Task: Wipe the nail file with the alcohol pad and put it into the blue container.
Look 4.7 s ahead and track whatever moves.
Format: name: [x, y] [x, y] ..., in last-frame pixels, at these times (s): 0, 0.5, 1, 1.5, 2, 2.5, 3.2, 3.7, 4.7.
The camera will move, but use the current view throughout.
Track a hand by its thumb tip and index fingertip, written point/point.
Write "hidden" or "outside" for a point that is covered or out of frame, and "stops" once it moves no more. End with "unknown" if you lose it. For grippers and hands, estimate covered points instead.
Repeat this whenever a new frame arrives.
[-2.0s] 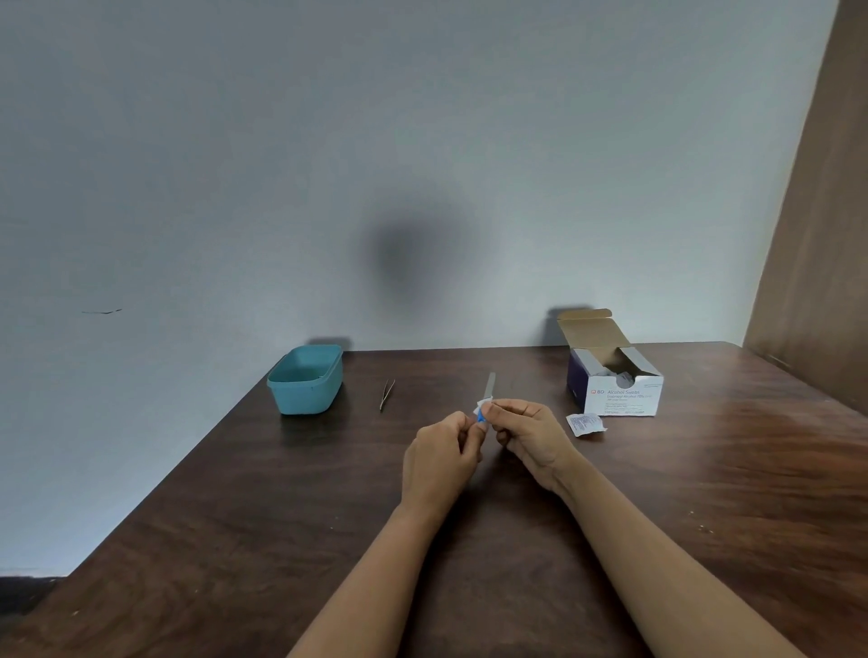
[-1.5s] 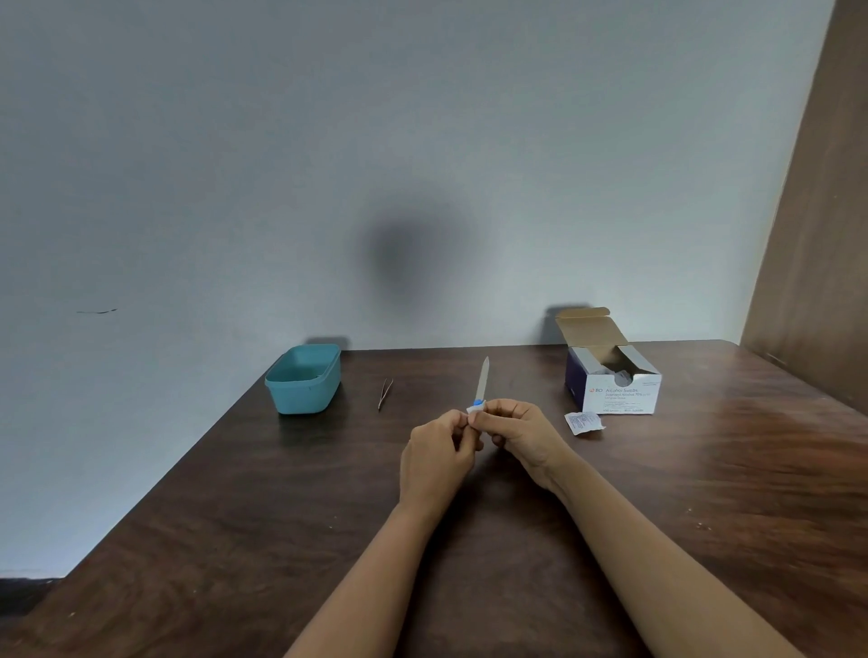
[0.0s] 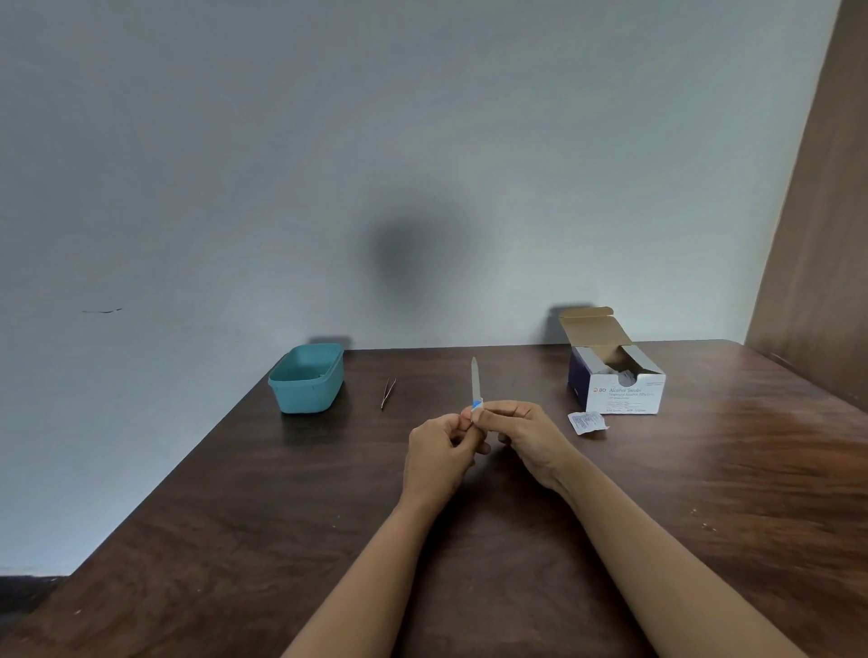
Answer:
metal nail file with blue handle: [477, 397] [498, 392] [469, 418] [467, 420] [464, 419] [465, 421] [462, 420] [452, 421] [453, 417]
small white alcohol pad: [476, 415] [498, 399] [470, 435] [470, 420] [468, 427] [469, 429] [469, 431] [457, 430] [455, 435]
left hand: [484, 420]/[489, 435] [470, 404]/[474, 412] [460, 402]/[480, 399] [465, 404]/[479, 405] [457, 400]/[474, 401] [461, 404]/[474, 402] [455, 398]/[466, 397] [455, 402]/[460, 400] [453, 395]/[457, 395]
right hand: [472, 413]/[460, 415] [490, 402]/[482, 406] [464, 444]/[460, 442] [466, 429]/[454, 424] [477, 409]/[453, 432] [462, 427]/[456, 443] [461, 423]/[456, 446] [449, 433]/[439, 432] [456, 435]/[443, 440]

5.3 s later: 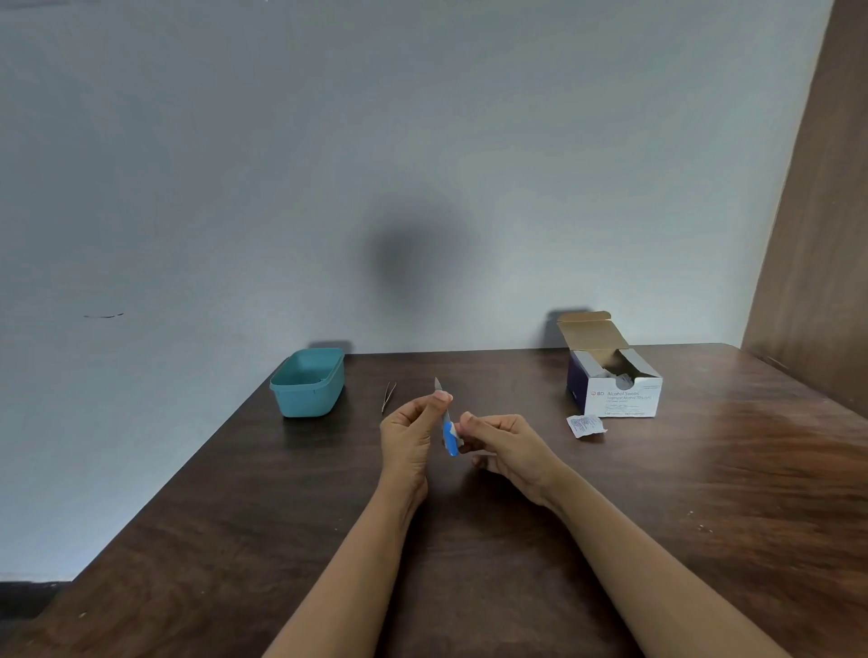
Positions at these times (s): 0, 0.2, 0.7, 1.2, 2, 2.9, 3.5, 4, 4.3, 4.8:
metal nail file with blue handle: [446, 417] [446, 417] [438, 417] [442, 419] [446, 422] [430, 420] [364, 366] [294, 352] [301, 372] hidden
small white alcohol pad: [454, 430] [453, 429] [445, 433] [444, 430] [447, 426] [435, 436] [440, 426] [412, 387] [402, 397] [396, 402]
left hand: [443, 397]/[444, 397] [443, 396]/[444, 397] [434, 395]/[434, 398] [442, 397]/[443, 404] [449, 401]/[450, 409] [430, 396]/[430, 402] [361, 342]/[359, 355] [300, 330]/[282, 343] [302, 369]/[293, 358] [291, 373]/[287, 365]
right hand: [456, 416]/[444, 436] [452, 430]/[445, 433] [450, 419]/[443, 430] [437, 430]/[441, 443] [439, 424]/[436, 435] [427, 436]/[435, 453] [431, 428]/[435, 439] [402, 386]/[406, 403] [397, 392]/[405, 410] [393, 397]/[402, 408]

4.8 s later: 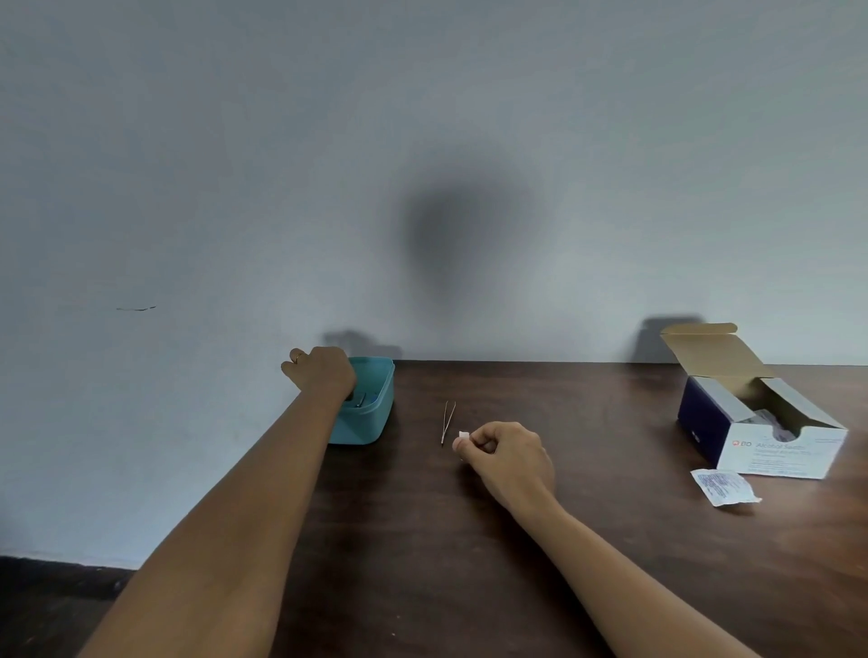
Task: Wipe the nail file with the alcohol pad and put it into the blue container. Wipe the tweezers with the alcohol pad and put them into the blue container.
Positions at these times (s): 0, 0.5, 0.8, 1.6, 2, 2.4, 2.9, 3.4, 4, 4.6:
small white alcohol pad: [462, 436] [469, 428] [494, 409] [525, 404] [563, 419] [612, 456] stops
metal tweezers: [446, 423] [446, 423] [446, 423] [465, 414] [506, 428] [567, 474] [582, 482] [590, 487] stops
left hand: [332, 387]/[328, 375] [335, 373]/[328, 362] [403, 350]/[392, 344] [456, 412]/[450, 423] [503, 444]/[507, 449] [561, 501]/[565, 510] [572, 510]/[578, 516] [580, 518]/[586, 522] [587, 524]/[596, 519] [585, 523]/[592, 519]
right hand: [459, 430]/[468, 443] [462, 424]/[470, 444] [486, 405]/[485, 414] [520, 398]/[523, 406] [556, 422]/[560, 424] [610, 461]/[608, 458] [605, 463]/[602, 465] [606, 452]/[604, 466] [609, 454]/[611, 466] [606, 455]/[606, 457]

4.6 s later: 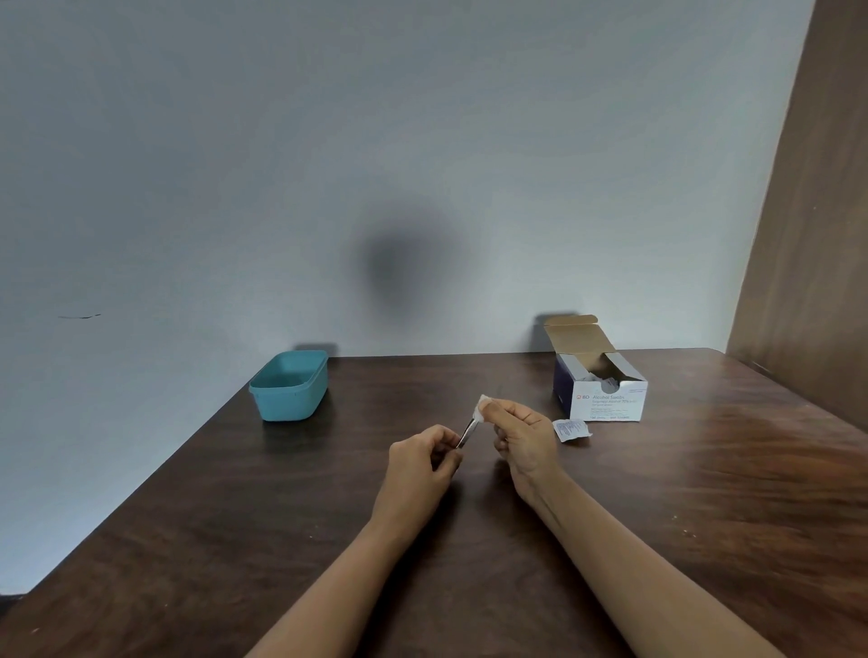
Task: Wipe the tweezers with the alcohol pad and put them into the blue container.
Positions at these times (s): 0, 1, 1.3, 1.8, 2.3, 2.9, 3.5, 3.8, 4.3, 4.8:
small white alcohol pad: [481, 407] [479, 408] [479, 408] [475, 416] [467, 420] [471, 416] [456, 430] [455, 431] [488, 414] [460, 422]
right hand: [478, 405]/[477, 405] [477, 407]/[475, 406] [478, 404]/[476, 408] [473, 410]/[471, 416] [465, 416]/[464, 422] [470, 415]/[473, 415] [451, 427]/[448, 444] [450, 433]/[453, 436] [489, 403]/[476, 419] [455, 415]/[449, 449]

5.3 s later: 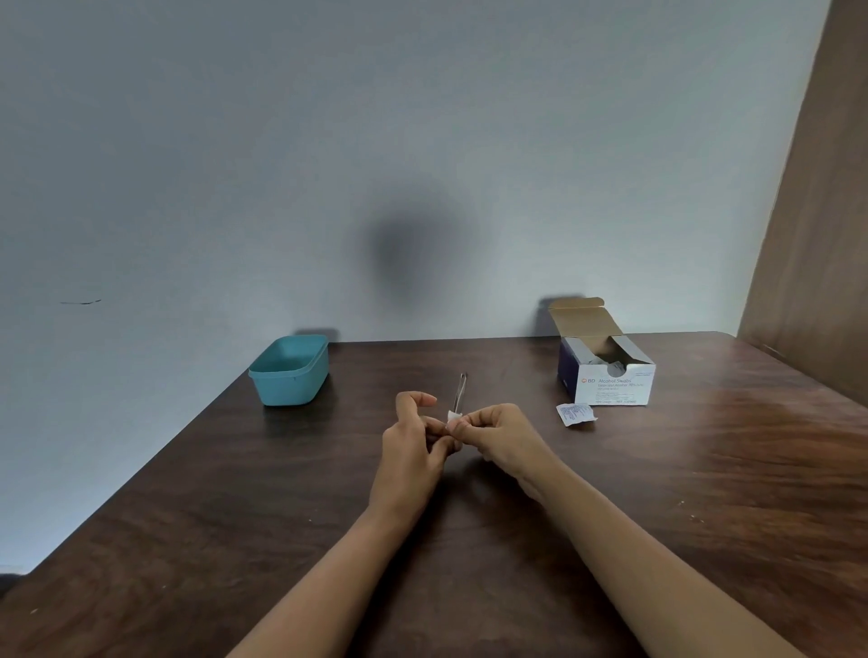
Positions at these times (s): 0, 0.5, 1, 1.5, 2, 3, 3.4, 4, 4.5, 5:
small white alcohol pad: [454, 421] [487, 399] [481, 399] [504, 387] [499, 386] [493, 391] [495, 391] [493, 391] [483, 397] [460, 413]
metal tweezers: [457, 404] [477, 422] [471, 418] [484, 413] [469, 405] [476, 414] [478, 415] [479, 415] [473, 420] [463, 403]
left hand: [455, 440]/[438, 402] [466, 445]/[458, 410] [459, 437]/[462, 429] [465, 438]/[466, 426] [458, 432]/[463, 425] [461, 439]/[470, 435] [464, 438]/[473, 436] [463, 439]/[472, 437] [465, 439]/[470, 437] [455, 436]/[460, 431]
right hand: [449, 421]/[450, 438] [488, 387]/[479, 414] [482, 392]/[474, 402] [504, 384]/[505, 392] [500, 389]/[499, 387] [490, 390]/[486, 399] [493, 386]/[495, 396] [490, 385]/[491, 394] [478, 394]/[478, 399] [454, 406]/[456, 416]

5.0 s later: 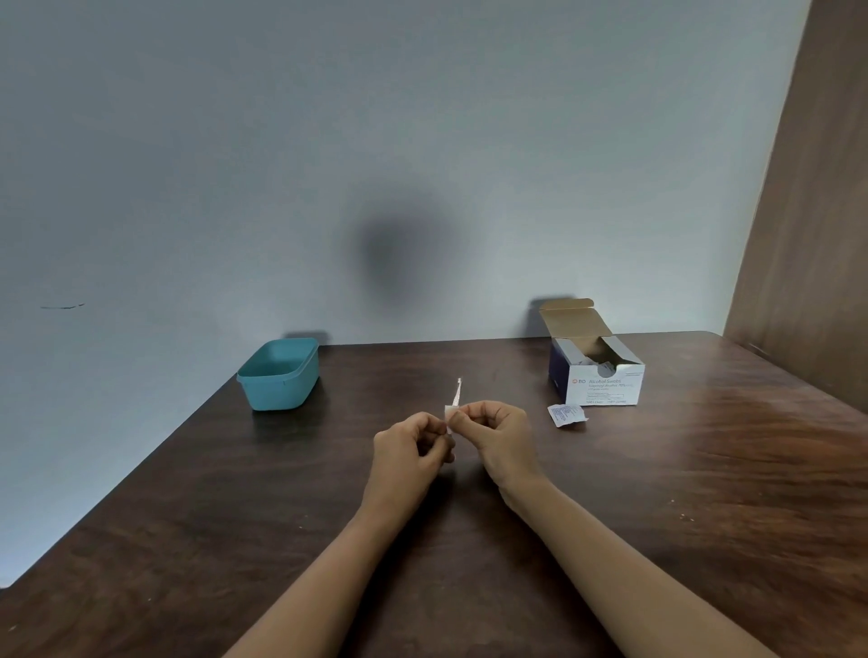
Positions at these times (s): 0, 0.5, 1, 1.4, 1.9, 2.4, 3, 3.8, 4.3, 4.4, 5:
small white alcohol pad: [452, 415] [461, 403] [451, 413] [447, 419] [462, 409] [491, 394] [450, 421] [485, 388] [462, 405] [461, 407] [452, 409]
metal tweezers: [454, 406] [461, 397] [455, 398] [448, 401] [467, 406] [477, 419] [454, 404] [461, 397] stops
left hand: [447, 439]/[452, 434] [450, 432]/[453, 438] [448, 433]/[449, 442] [443, 433]/[449, 439] [457, 441]/[460, 445] [462, 443]/[463, 451] [450, 431]/[450, 440] [453, 430]/[455, 434] stops
right hand: [446, 409]/[448, 419] [458, 401]/[459, 402] [451, 405]/[443, 427] [444, 412]/[441, 431] [469, 398]/[461, 416] [495, 382]/[487, 399] [445, 413]/[447, 438] [485, 388]/[482, 387] [462, 405]/[459, 407] [462, 407]/[456, 407] [453, 418]/[443, 408]

